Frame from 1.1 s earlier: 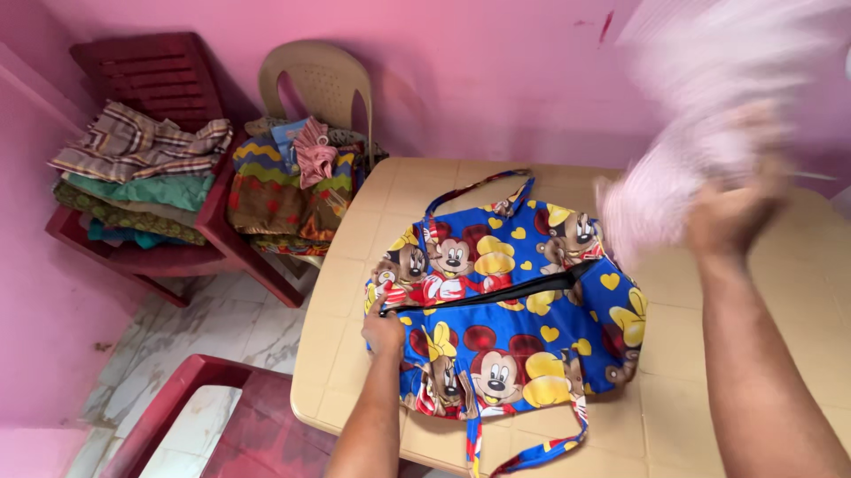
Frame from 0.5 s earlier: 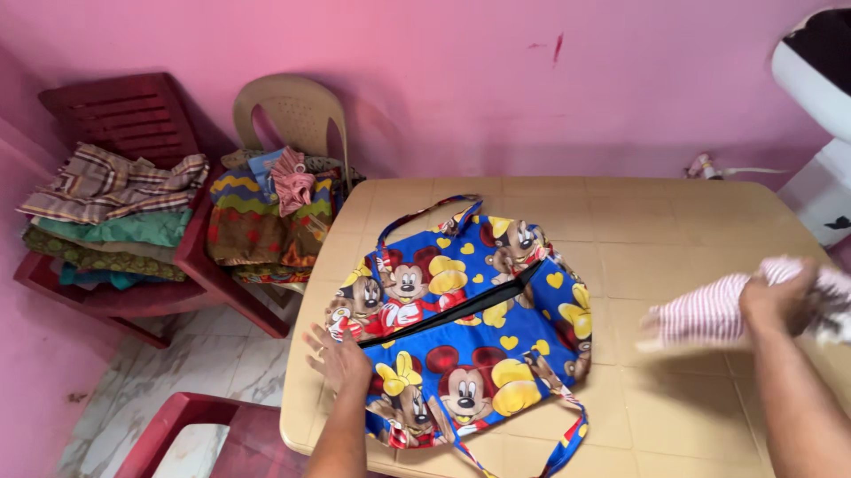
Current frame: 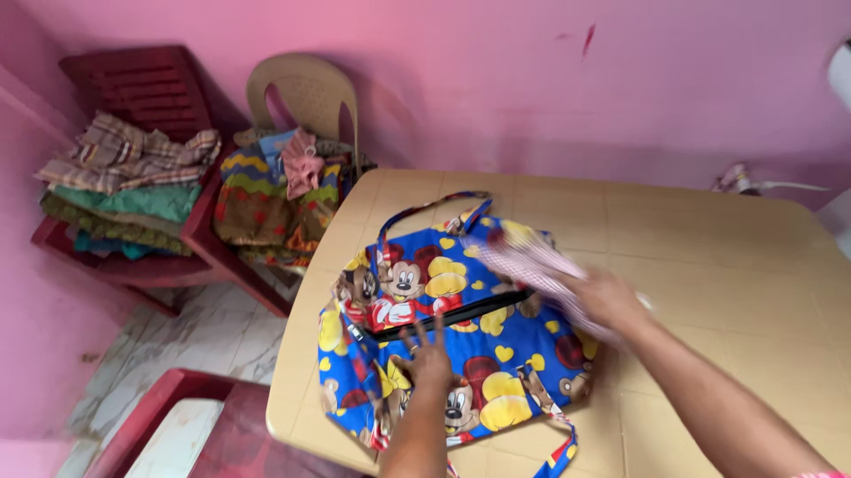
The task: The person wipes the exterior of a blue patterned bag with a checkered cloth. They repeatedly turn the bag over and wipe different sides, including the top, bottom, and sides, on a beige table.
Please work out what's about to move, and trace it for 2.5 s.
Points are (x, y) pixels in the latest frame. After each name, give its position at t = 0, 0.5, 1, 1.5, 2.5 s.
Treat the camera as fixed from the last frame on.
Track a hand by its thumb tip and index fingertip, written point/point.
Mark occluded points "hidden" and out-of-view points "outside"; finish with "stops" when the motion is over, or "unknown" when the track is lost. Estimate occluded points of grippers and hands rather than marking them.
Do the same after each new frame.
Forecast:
red and white checkered cloth: (552, 276) (539, 145) (640, 243) (743, 305) (805, 331)
left hand: (463, 385)/(444, 314) (464, 389)/(442, 318) (457, 385)/(437, 313) (469, 339)/(465, 320) (677, 366)/(671, 321)
right hand: (607, 270)/(630, 247) (557, 213)/(560, 185) (643, 257)/(662, 223) (725, 326)/(743, 293) (821, 414)/(825, 387)

